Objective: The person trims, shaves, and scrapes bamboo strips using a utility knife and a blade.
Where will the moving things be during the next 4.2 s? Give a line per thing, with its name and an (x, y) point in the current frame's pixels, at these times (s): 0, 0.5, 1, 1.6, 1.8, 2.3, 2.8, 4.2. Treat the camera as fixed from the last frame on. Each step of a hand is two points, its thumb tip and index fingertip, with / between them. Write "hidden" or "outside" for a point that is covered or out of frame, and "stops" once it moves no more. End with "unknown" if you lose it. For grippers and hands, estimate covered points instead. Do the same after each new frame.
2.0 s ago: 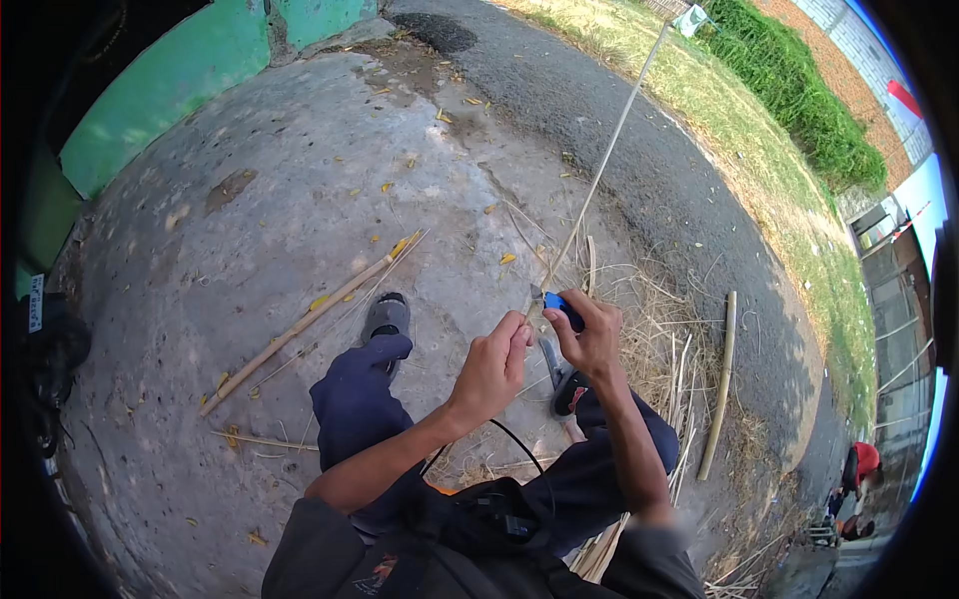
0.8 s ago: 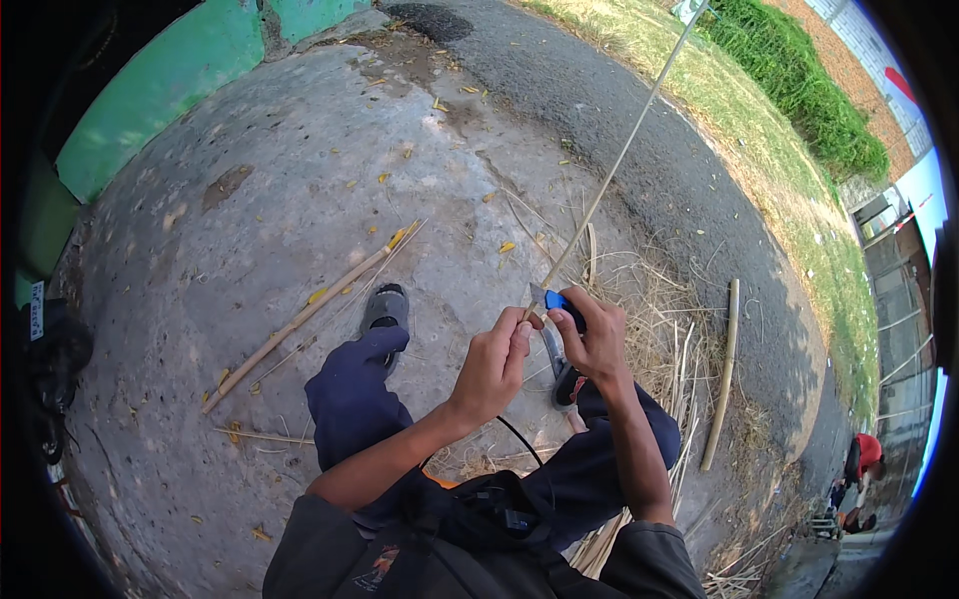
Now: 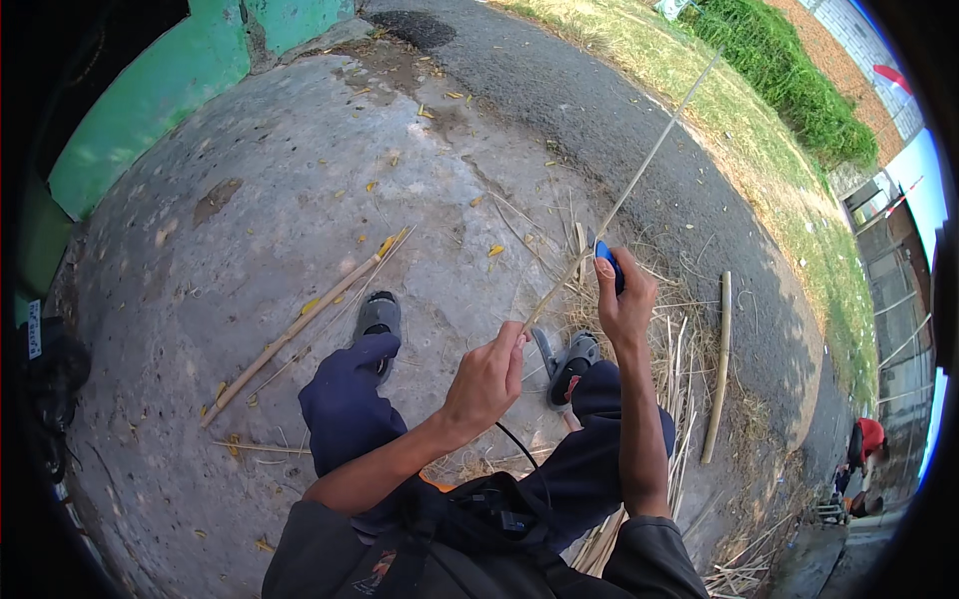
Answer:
long thin bamboo strip: (617, 207) (635, 241) (619, 269) (600, 287) (608, 293) (450, 233) (653, 212) (631, 187)
blue utility knife: (608, 261) (643, 253) (665, 238) (682, 211) (706, 201) (720, 285) (666, 263) (566, 306)
left hand: (519, 344)/(523, 339) (522, 363)/(521, 359) (484, 410)/(479, 405) (441, 453)/(438, 446) (434, 465)/(431, 459) (350, 444)/(356, 452) (513, 345)/(513, 353) (538, 320)/(539, 323)
right hand: (597, 259)/(605, 260) (633, 251)/(641, 255) (661, 233)/(666, 235) (677, 205)/(681, 207) (703, 189)/(701, 195) (706, 265)/(705, 289) (650, 251)/(626, 234) (563, 312)/(564, 308)

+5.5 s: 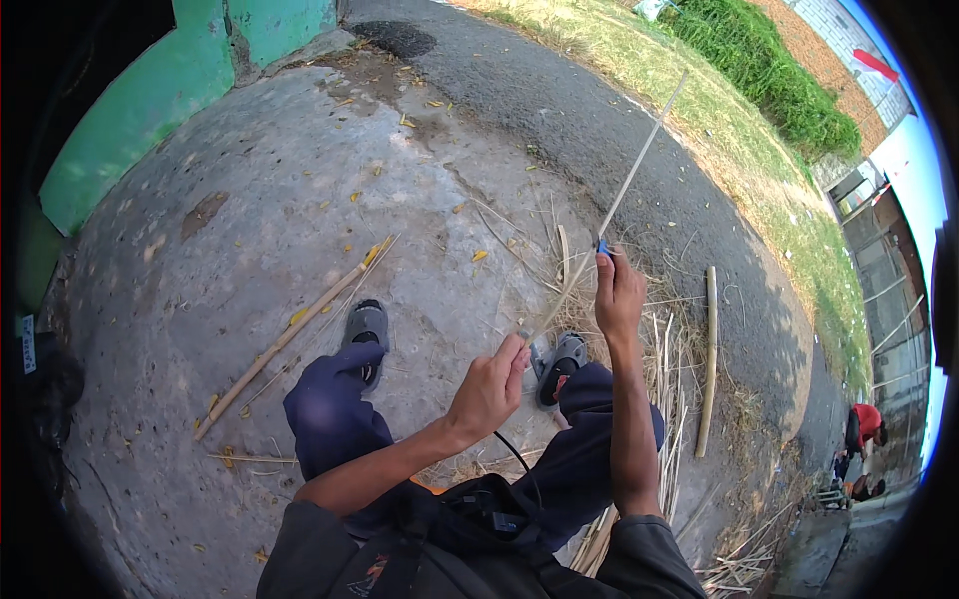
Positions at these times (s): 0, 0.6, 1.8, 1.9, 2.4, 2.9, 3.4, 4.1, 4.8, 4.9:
long thin bamboo strip: (607, 222) (602, 280) (578, 299) (560, 324) (523, 337) (526, 331) (538, 341) (502, 343) (526, 353) (525, 354)
blue utility knife: (605, 252) (644, 236) (657, 259) (663, 263) (614, 288) (731, 315) (638, 297) (678, 286) (607, 295) (606, 295)
left hand: (525, 350)/(522, 356) (504, 391)/(498, 393) (460, 403)/(454, 408) (463, 412)/(458, 410) (545, 321)/(550, 333) (530, 329)/(538, 339) (528, 348)/(535, 357) (504, 341)/(509, 349) (525, 360)/(534, 362) (526, 361)/(532, 362)
right hand: (600, 253)/(607, 266) (643, 238)/(642, 247) (641, 244)/(624, 233) (643, 247)/(627, 238) (598, 281)/(583, 275) (736, 298)/(725, 276) (601, 286)/(603, 276) (646, 276)/(653, 262) (574, 295)/(567, 274) (575, 295)/(566, 275)

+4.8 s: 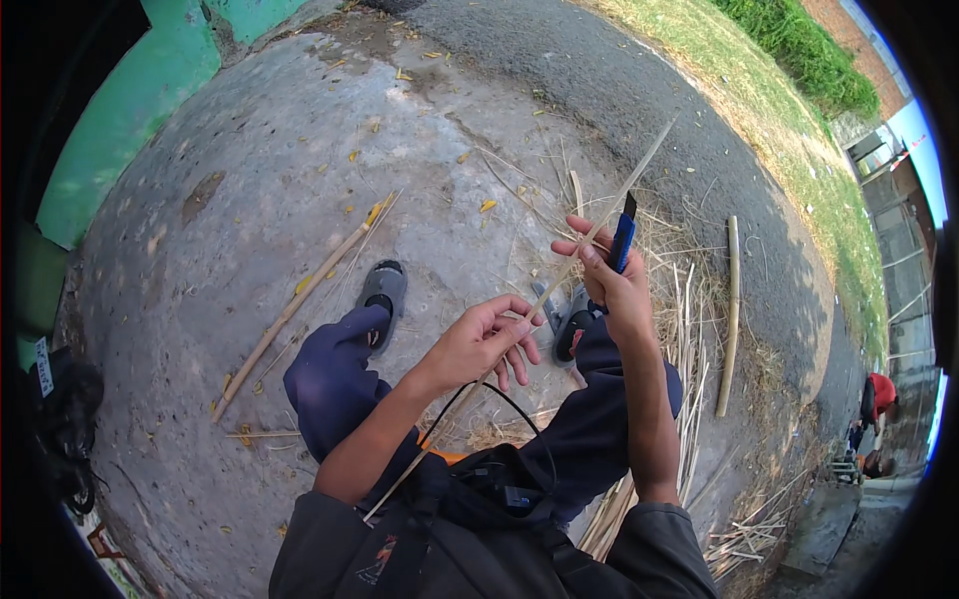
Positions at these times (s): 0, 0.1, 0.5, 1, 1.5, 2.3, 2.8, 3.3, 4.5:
long thin bamboo strip: (530, 314) (529, 315) (529, 322) (537, 322) (532, 307) (531, 313) (540, 359) (500, 385) (512, 336)
blue utility knife: (620, 246) (620, 246) (617, 248) (636, 240) (557, 313) (561, 310) (677, 210) (656, 203) (635, 212)
left hand: (529, 323)/(539, 323) (529, 324)/(538, 323) (535, 334)/(535, 321) (540, 333)/(547, 357) (516, 313)/(519, 346) (517, 324)/(510, 357) (524, 368)/(509, 396) (477, 412)/(467, 440) (566, 297)/(569, 317)
right hand: (583, 247)/(574, 223) (584, 246)/(573, 224) (585, 249)/(572, 226) (611, 235)/(595, 214) (539, 325)/(561, 315) (544, 318)/(573, 311) (663, 214)/(665, 231) (649, 203)/(654, 215) (625, 211)/(633, 222)

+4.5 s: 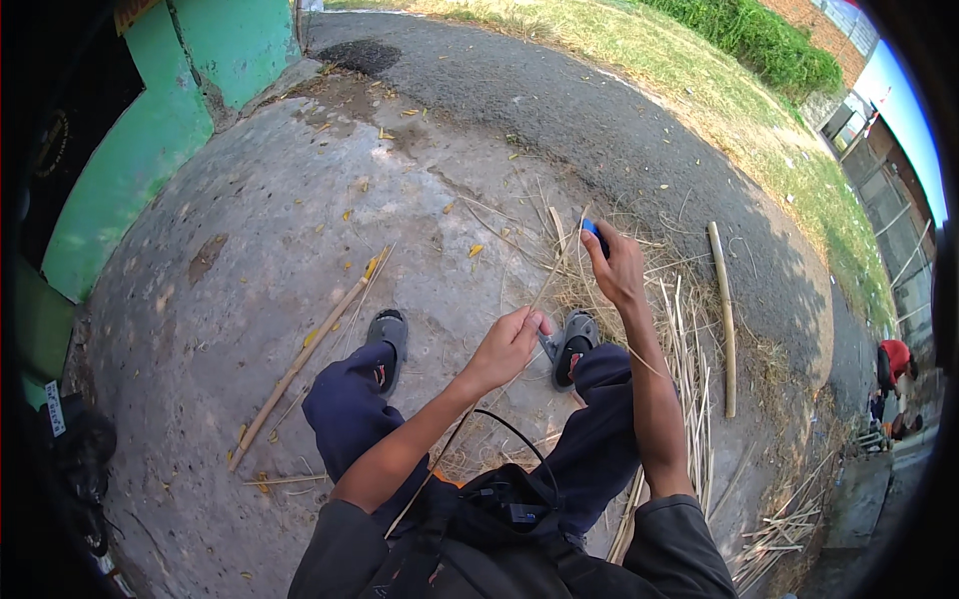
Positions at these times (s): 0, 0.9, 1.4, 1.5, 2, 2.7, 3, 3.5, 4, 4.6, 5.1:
long thin bamboo strip: (498, 356) (461, 376) (503, 363) (505, 364) (508, 378) (503, 383) (503, 383) (498, 381) (481, 373) stops
blue utility knife: (593, 232) (665, 258) (624, 251) (622, 251) (616, 253) (611, 250) (613, 251) (611, 252) (561, 266) (572, 257) (556, 278)
left hand: (540, 315)/(547, 334) (489, 343)/(499, 363) (513, 350)/(542, 382) (515, 354)/(543, 385) (513, 365)/(538, 390) (506, 359)/(520, 375) (506, 360)/(515, 377) (510, 356)/(526, 371) (503, 350)/(519, 352) (500, 355)/(511, 343) (498, 353)/(512, 340)
right hand: (583, 233)/(595, 242) (668, 240)/(654, 261) (601, 248)/(590, 233) (593, 253)/(587, 237) (598, 251)/(589, 250) (595, 249)/(585, 253) (598, 247)/(587, 254) (587, 252)/(582, 254) (560, 269)/(560, 270) (572, 256)/(586, 268) (549, 284)/(566, 287)

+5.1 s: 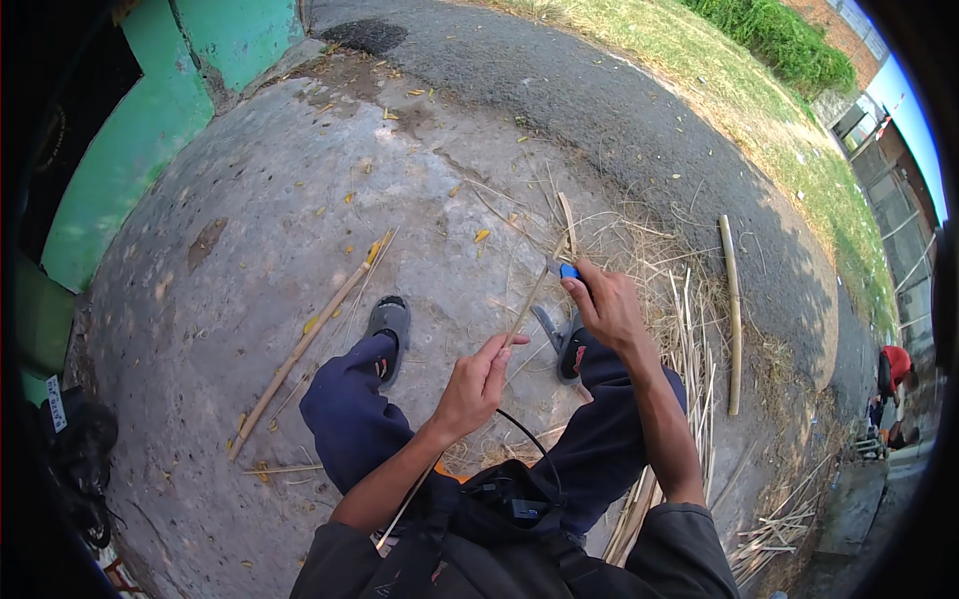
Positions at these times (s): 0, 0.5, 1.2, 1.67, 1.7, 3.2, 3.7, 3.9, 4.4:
long thin bamboo strip: (482, 377) (479, 380) (484, 383) (486, 382) (487, 382) (506, 377) (503, 387) (502, 383) (516, 380)
blue utility knife: (571, 274) (565, 268) (596, 252) (577, 271) (578, 271) (629, 259) (623, 260) (623, 260) (655, 253)
left hand: (507, 353)/(522, 340) (506, 353)/(511, 347) (511, 360)/(517, 357) (511, 355)/(526, 359) (511, 356)/(525, 359) (487, 410)/(499, 407) (491, 414)/(491, 404) (495, 415)/(490, 401) (483, 415)/(486, 390)
right hand: (563, 281)/(581, 284) (558, 275)/(579, 278) (591, 243)/(573, 255) (590, 242)/(547, 243) (591, 242)/(547, 241) (613, 247)/(602, 234) (600, 251)/(594, 240) (601, 252)/(592, 242) (637, 237)/(630, 225)

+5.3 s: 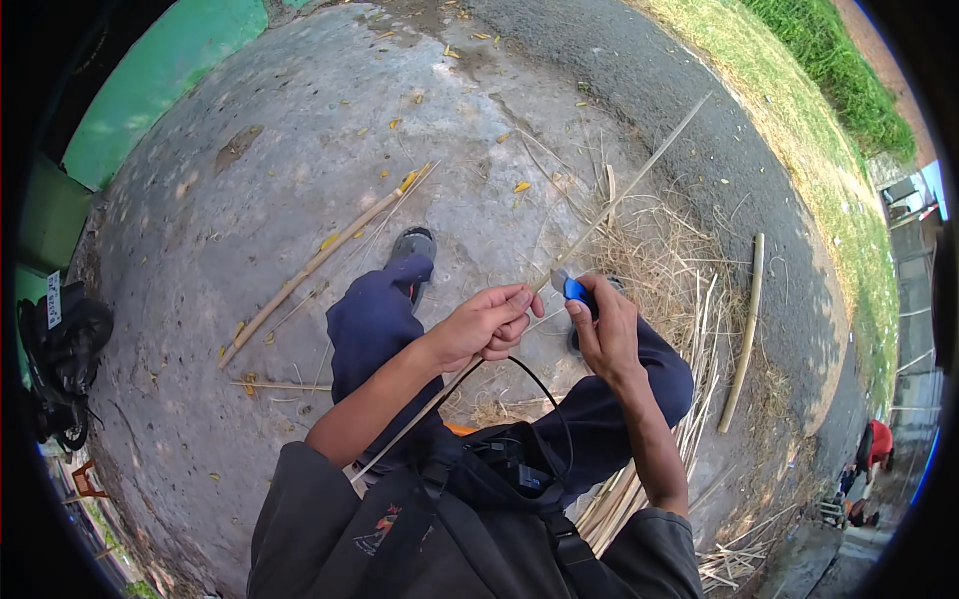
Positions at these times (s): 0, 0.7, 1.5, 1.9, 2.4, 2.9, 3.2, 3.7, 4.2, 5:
long thin bamboo strip: (536, 289) (533, 286) (525, 309) (514, 329) (512, 376) (453, 303) (496, 276) (532, 285) (512, 280) (513, 290)
blue utility knife: (578, 294) (552, 302) (579, 281) (596, 274) (682, 233) (713, 239) (593, 302) (607, 229) (566, 254) (553, 263)
left hand: (526, 294)/(537, 317) (521, 307)/(520, 327) (507, 336)/(501, 354) (471, 382)/(464, 400) (446, 433)/(440, 451) (413, 364)/(415, 391) (478, 294)/(487, 325) (516, 305)/(533, 330) (506, 303)/(517, 314) (504, 315)/(503, 314)
right hand: (571, 299)/(581, 284) (540, 309)/(552, 299) (569, 283)/(583, 281) (589, 274)/(602, 273) (678, 233)/(678, 245) (701, 243)/(713, 254) (595, 312)/(602, 311) (565, 239)/(563, 225) (559, 259)/(561, 256) (547, 269)/(561, 274)

